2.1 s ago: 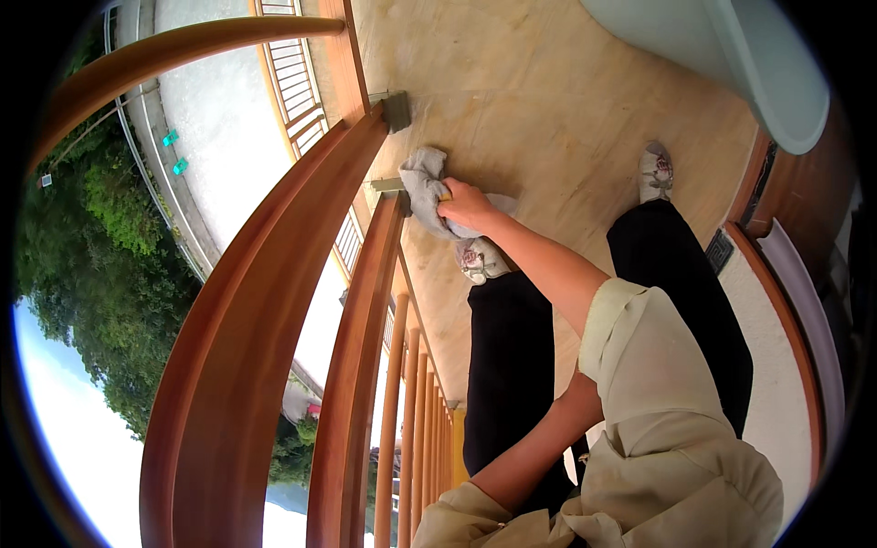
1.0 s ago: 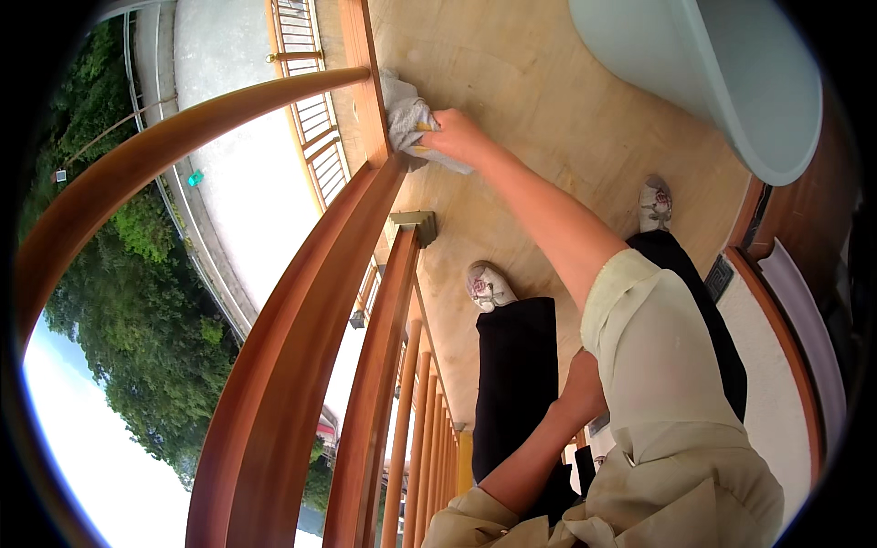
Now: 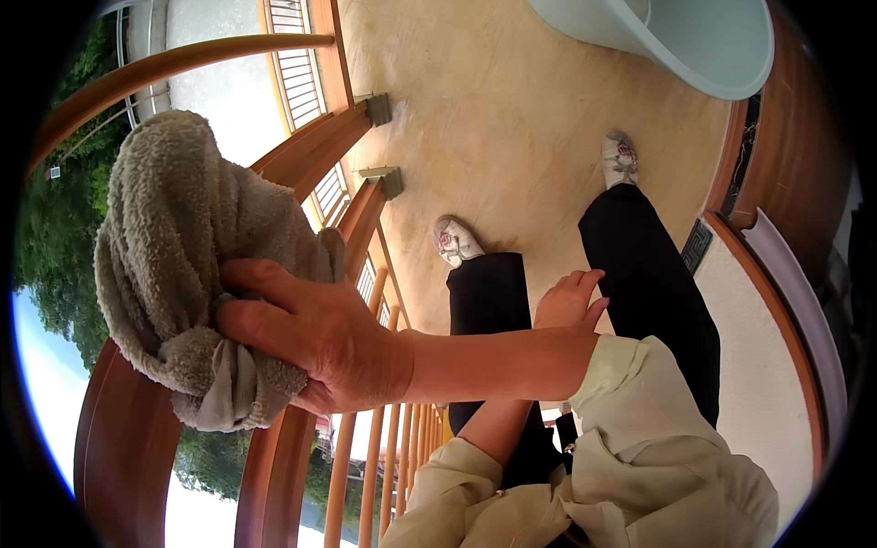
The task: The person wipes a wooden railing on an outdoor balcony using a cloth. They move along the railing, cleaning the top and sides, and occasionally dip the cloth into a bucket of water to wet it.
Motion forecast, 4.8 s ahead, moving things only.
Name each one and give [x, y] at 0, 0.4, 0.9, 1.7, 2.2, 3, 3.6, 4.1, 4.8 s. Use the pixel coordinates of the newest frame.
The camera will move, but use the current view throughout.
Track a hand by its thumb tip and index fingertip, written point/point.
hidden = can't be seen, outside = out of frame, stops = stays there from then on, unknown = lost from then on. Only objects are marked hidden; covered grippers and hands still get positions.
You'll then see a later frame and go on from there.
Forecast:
grey cleaning cloth: [203, 260] [365, 184] [382, 194] [386, 236] [409, 331] [385, 294] [377, 357] [407, 282] [400, 273]
left hand: [604, 306]/[599, 276] [591, 331]/[586, 298] [578, 363]/[572, 339] [569, 386]/[568, 361] [571, 398]/[571, 371] unknown
right hand: [255, 343]/[244, 296] [362, 218]/[371, 189] [361, 231]/[385, 203] [382, 235]/[390, 214] [397, 314]/[398, 291] [400, 311]/[385, 295] [388, 394]/[366, 369] [408, 292]/[416, 271] [405, 273]/[396, 270]

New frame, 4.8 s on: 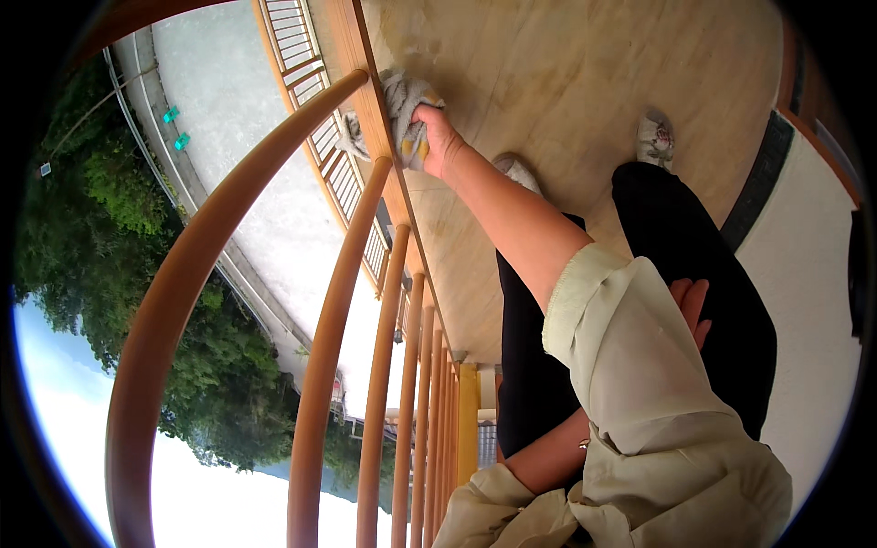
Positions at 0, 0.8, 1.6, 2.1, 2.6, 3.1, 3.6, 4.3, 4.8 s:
grey cleaning cloth: [397, 119] [396, 226] hidden [318, 321] hidden [316, 102] [179, 272] hidden hidden
right hand: [406, 116]/[391, 116] [404, 256]/[377, 231] unknown

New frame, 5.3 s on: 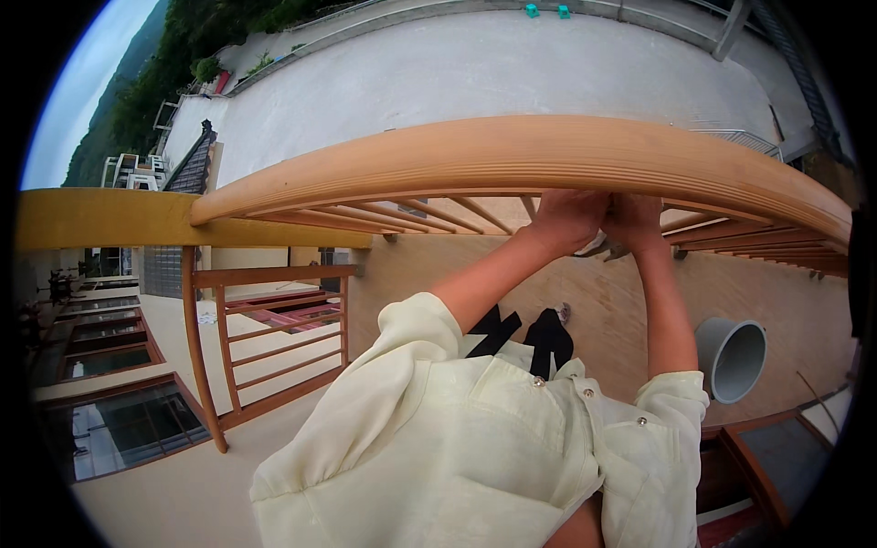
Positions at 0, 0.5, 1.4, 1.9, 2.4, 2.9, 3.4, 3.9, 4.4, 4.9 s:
grey cleaning cloth: [603, 247] [471, 206] [347, 222] [436, 198] [459, 281] [508, 144] [493, 149] [274, 190] [226, 210] [351, 173]
left hand: [606, 203]/[612, 189] [399, 199]/[401, 181] [317, 214]/[301, 196] [434, 233]/[445, 211] [428, 275]/[442, 243] [379, 50]/[353, 25] [522, 160]/[513, 103] [279, 180]/[270, 161] [212, 193]/[210, 191] [364, 142]/[356, 131]
right hand: [599, 197]/[604, 179] [410, 203]/[404, 180] [319, 204]/[317, 195] [422, 171]/[428, 119] [514, 306]/[533, 265] [679, 47]/[696, 41] [521, 129]/[541, 90] [285, 195]/[255, 160] [224, 206]/[216, 190] [400, 169]/[375, 137]

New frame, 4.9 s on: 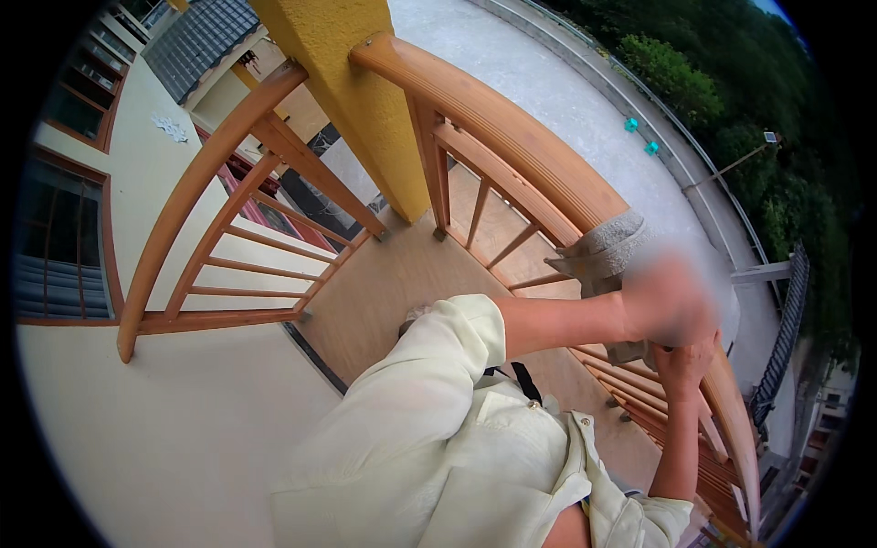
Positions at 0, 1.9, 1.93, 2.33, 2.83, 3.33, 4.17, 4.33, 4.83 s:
grey cleaning cloth: [630, 281] [471, 126] [484, 135] [645, 316] [713, 353] [731, 453] [726, 457] [724, 425] [687, 343]
left hand: [696, 316]/[703, 307] [495, 146]/[521, 103] [510, 159]/[536, 118] [671, 345]/[693, 320] [675, 362]/[724, 345] [720, 455]/[750, 443] [730, 463]/[756, 455] [719, 425]/[753, 416] [659, 339]/[706, 325]
right hand: [672, 337]/[692, 310] [531, 175]/[535, 110] [545, 190]/[551, 126] [683, 365]/[711, 338] [695, 383]/[728, 365] [738, 463]/[748, 454] [748, 457]/[751, 454] [742, 425]/[749, 424] [673, 383]/[711, 356]

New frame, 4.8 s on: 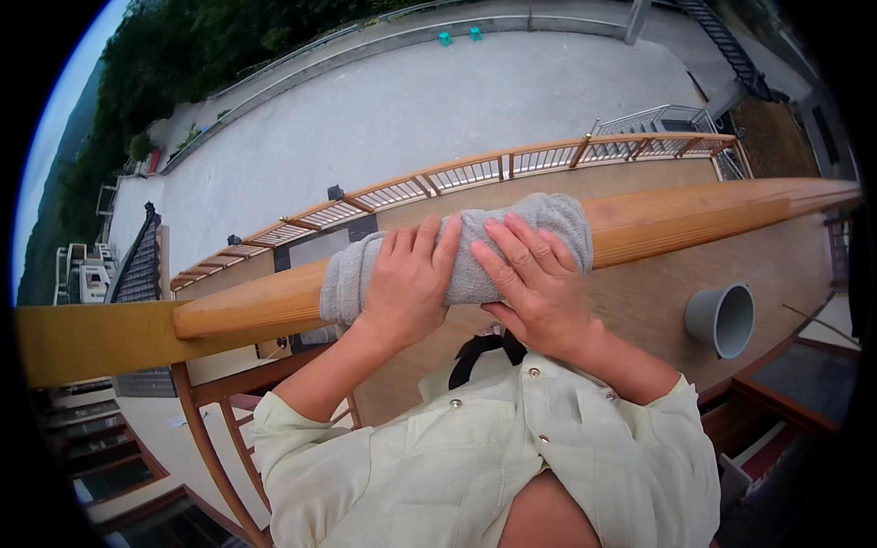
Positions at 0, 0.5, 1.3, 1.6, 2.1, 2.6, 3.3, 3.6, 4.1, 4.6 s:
grey cleaning cloth: [463, 258] [503, 245] [208, 322] [195, 332] [281, 328] [264, 308] [323, 295] [363, 300] [315, 302] [370, 298]
left hand: [446, 281]/[463, 217] [522, 252]/[525, 204] [191, 324]/[177, 303] [203, 340]/[187, 324] [297, 330]/[278, 314] [271, 295]/[251, 291] [319, 292]/[317, 286] [353, 298]/[357, 293] [316, 303]/[311, 295] [360, 296]/[365, 290]
right hand: [504, 296]/[491, 241] [570, 261]/[540, 191] [214, 312]/[187, 290] [219, 315]/[198, 317] [290, 324]/[270, 329] [273, 315]/[261, 314] [450, 337]/[442, 328] [444, 331]/[437, 325] [440, 329]/[436, 324] [431, 330]/[423, 326]

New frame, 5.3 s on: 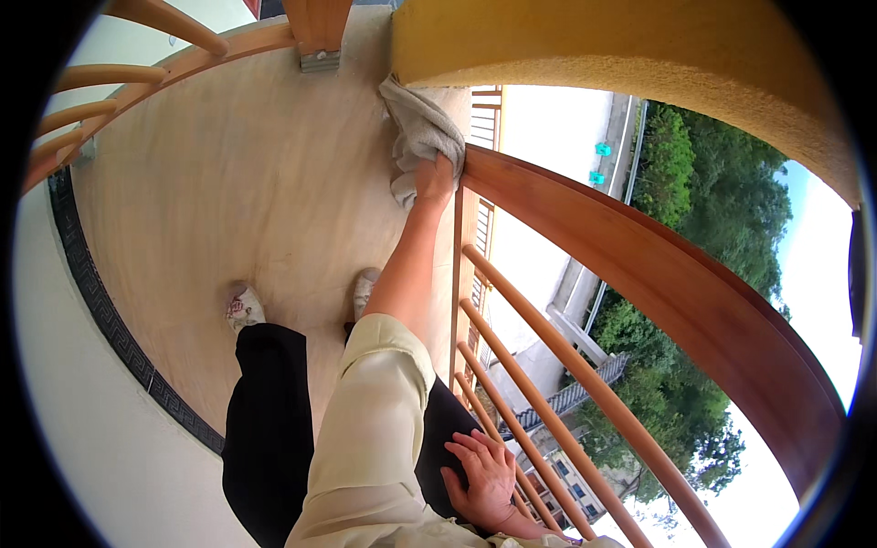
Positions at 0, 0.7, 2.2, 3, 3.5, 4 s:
grey cleaning cloth: [425, 137] [418, 183] [459, 186] [447, 294] [374, 520] hidden
left hand: [441, 144]/[443, 148] [429, 201]/[431, 197] [481, 242]/[478, 215] [473, 317]/[462, 319] outside/[430, 528] unknown
right hand: [447, 471]/[451, 447] [439, 477]/[441, 453] [437, 479]/[437, 459] [438, 465]/[440, 447] [423, 531]/[433, 510] unknown

